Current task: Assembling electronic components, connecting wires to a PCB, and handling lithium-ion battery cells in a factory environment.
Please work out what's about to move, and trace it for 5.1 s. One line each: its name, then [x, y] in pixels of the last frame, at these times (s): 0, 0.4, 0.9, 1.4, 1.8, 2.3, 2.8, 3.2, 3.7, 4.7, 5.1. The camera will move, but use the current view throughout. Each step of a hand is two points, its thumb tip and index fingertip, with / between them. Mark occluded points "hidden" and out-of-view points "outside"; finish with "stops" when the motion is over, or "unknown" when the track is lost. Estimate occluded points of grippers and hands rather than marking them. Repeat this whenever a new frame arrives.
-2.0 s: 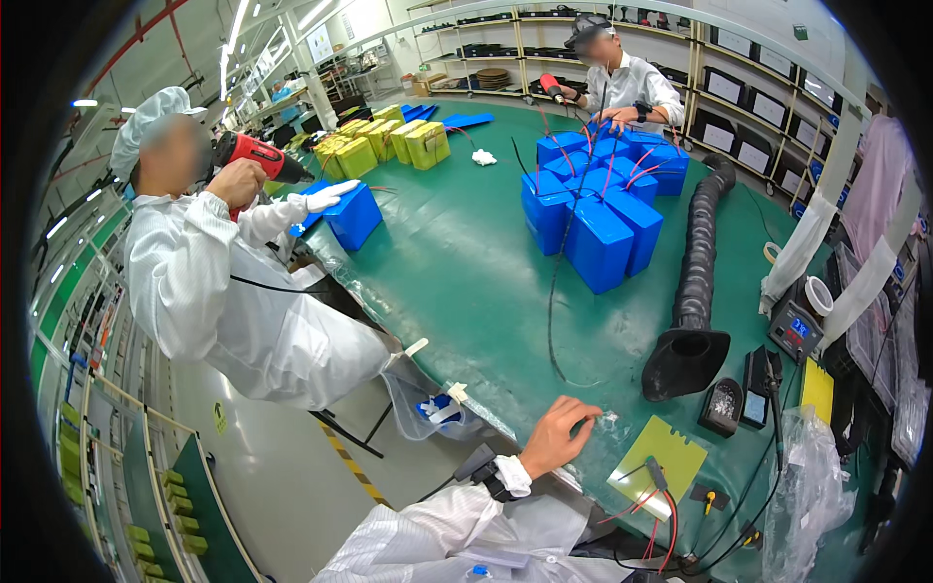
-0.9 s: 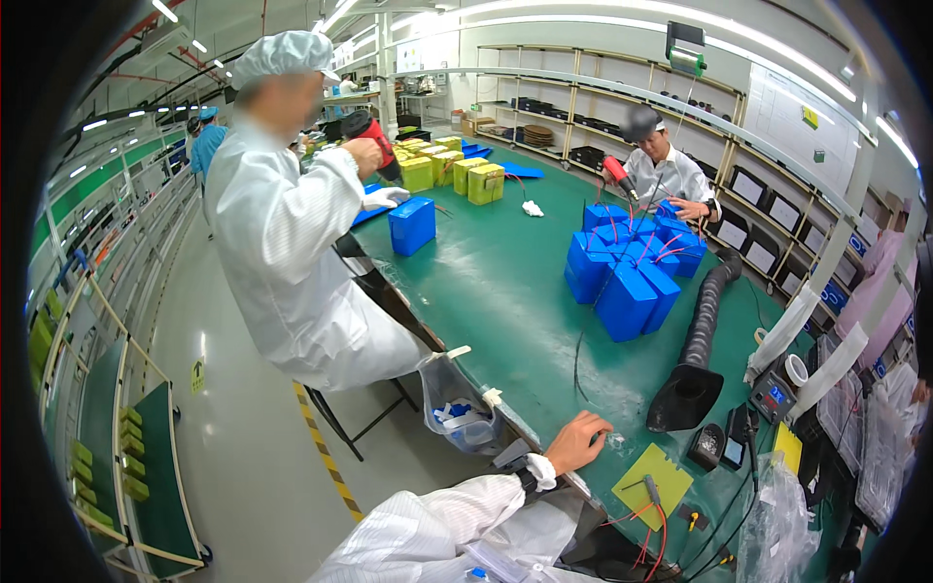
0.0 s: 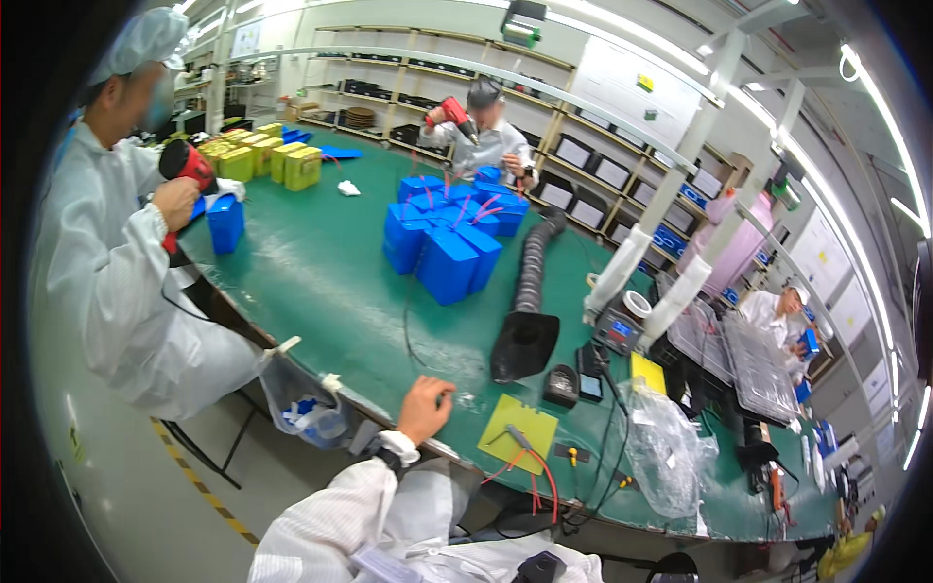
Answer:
right hand: outside/[481, 559] [622, 518]/[561, 491] [662, 477]/[619, 454] [710, 465]/[682, 445] [721, 491]/[699, 463] [685, 503]/[577, 531] [666, 571]/outside [657, 541]/outside [632, 543]/outside [490, 525]/[442, 524] [453, 436]/[440, 425]

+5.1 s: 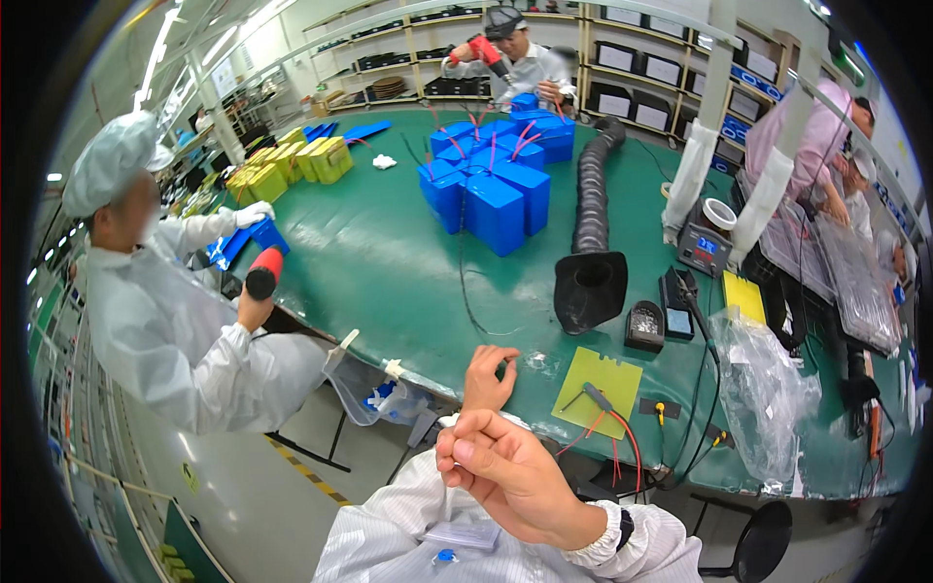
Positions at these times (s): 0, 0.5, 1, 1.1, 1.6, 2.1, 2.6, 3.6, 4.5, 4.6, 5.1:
right hand: [467, 444]/[456, 431] [729, 537]/[601, 558] [741, 420]/[678, 479] [727, 434]/[664, 497] [705, 440]/[675, 489] [726, 457]/[693, 470] [774, 478]/[697, 496] [738, 479]/[678, 516] [710, 509]/[627, 513] [713, 500]/[630, 515] [708, 491]/[628, 512]

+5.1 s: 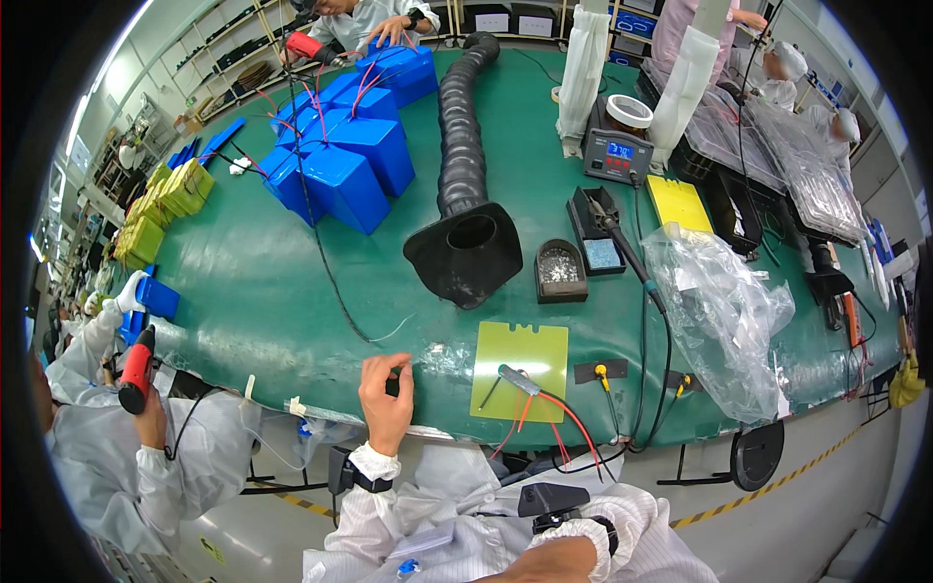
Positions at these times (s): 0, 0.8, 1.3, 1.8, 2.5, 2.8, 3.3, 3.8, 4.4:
left hand: [405, 368]/[407, 358] [407, 371]/[405, 358] [411, 369]/[410, 358] [412, 365]/[412, 355] [400, 366]/[401, 357] [405, 367]/[406, 357] [404, 367]/[403, 357] [398, 368]/[399, 359] [474, 388]/[480, 373]
right hand: outside [419, 500]/[403, 513] [369, 532]/[375, 512] outside outside outside outside [554, 520]/[580, 526] [618, 482]/[618, 478]

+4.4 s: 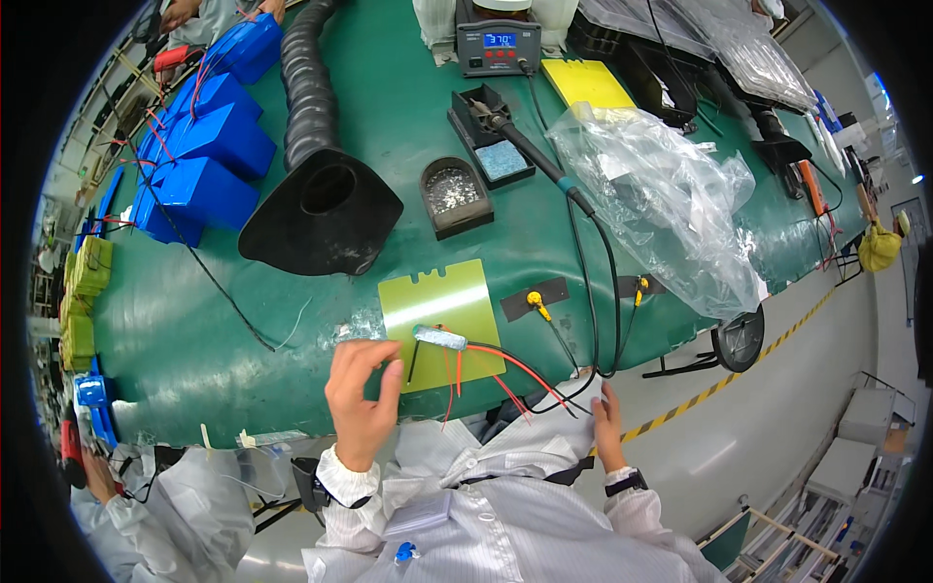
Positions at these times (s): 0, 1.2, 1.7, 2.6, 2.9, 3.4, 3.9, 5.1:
yellow-green notched insulation sheet: [440, 325] [441, 337] [440, 341] [422, 374] [422, 370] [430, 365] [430, 369] [445, 389]
small circuit board with red and black wires: [440, 337] [437, 331] [438, 336] [420, 364] [421, 365] [427, 359] [428, 364] [444, 383]
left hand: [389, 366]/[388, 349] [399, 348]/[400, 301] [406, 354]/[399, 304] [396, 376]/[384, 345] [384, 376]/[377, 354] [387, 371]/[386, 346] [391, 375]/[385, 353] [419, 391]/[428, 378]
right hand: [595, 397]/[595, 391] [469, 328]/[474, 322] [472, 337]/[475, 328] [458, 357]/[460, 346] [457, 355]/[464, 347] [466, 350]/[472, 340] [468, 356]/[477, 345] [464, 394]/[459, 363]

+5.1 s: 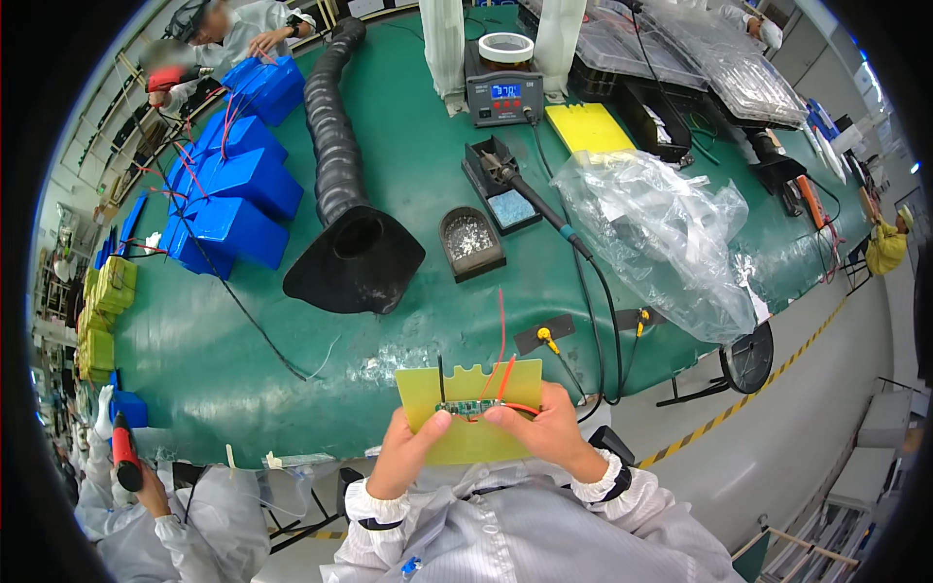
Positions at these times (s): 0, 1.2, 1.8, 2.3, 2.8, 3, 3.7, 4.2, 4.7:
yellow-green notched insulation sheet: [469, 412] [472, 404] [467, 412] [461, 407] [474, 387] [465, 374] stops
small circuit board with red and black wires: [468, 407] [477, 391] [468, 404] [462, 400] [470, 372] [461, 362] [457, 351] stops
left hand: [445, 414]/[453, 403] [472, 441]/[488, 411] [417, 410]/[430, 393] [423, 413]/[442, 407] [420, 399]/[423, 412] [418, 392]/[417, 406] [378, 401]/[367, 395] outside outside
right hand: [487, 417]/[482, 390] [508, 394]/[493, 378] [504, 405]/[490, 397] [499, 401]/[481, 388] [504, 375]/[504, 350] [506, 365]/[510, 333] [523, 340]/[531, 323] [535, 338]/[555, 352] [538, 337]/[560, 353]

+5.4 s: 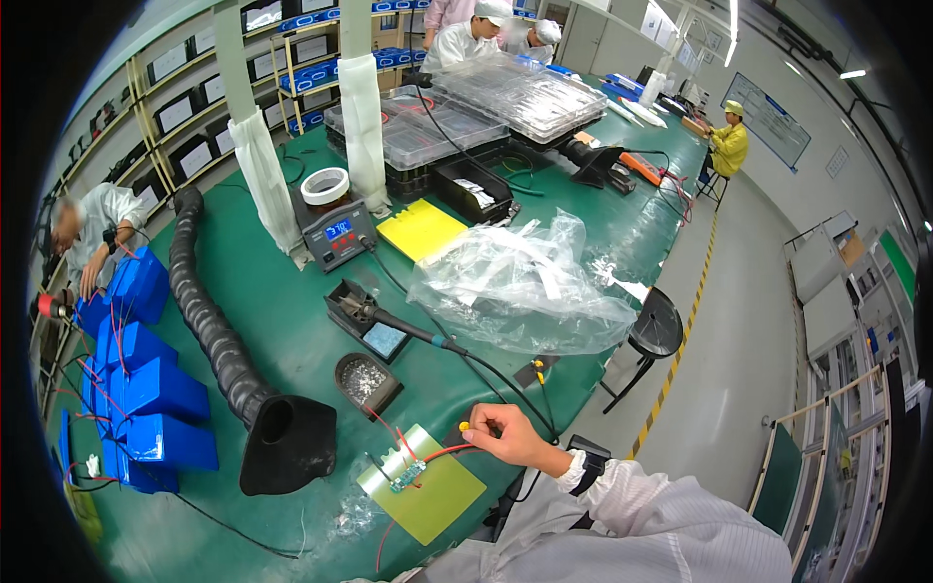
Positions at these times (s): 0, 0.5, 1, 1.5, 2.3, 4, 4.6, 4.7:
left hand: outside outside outside outside [538, 556]/[528, 554] unknown
right hand: [464, 433]/[490, 436] [476, 427]/[496, 431] [476, 429]/[497, 431] [477, 429]/[498, 431] [470, 434]/[490, 436] [463, 431]/[486, 438] [452, 436]/[450, 432] [460, 432]/[452, 418]

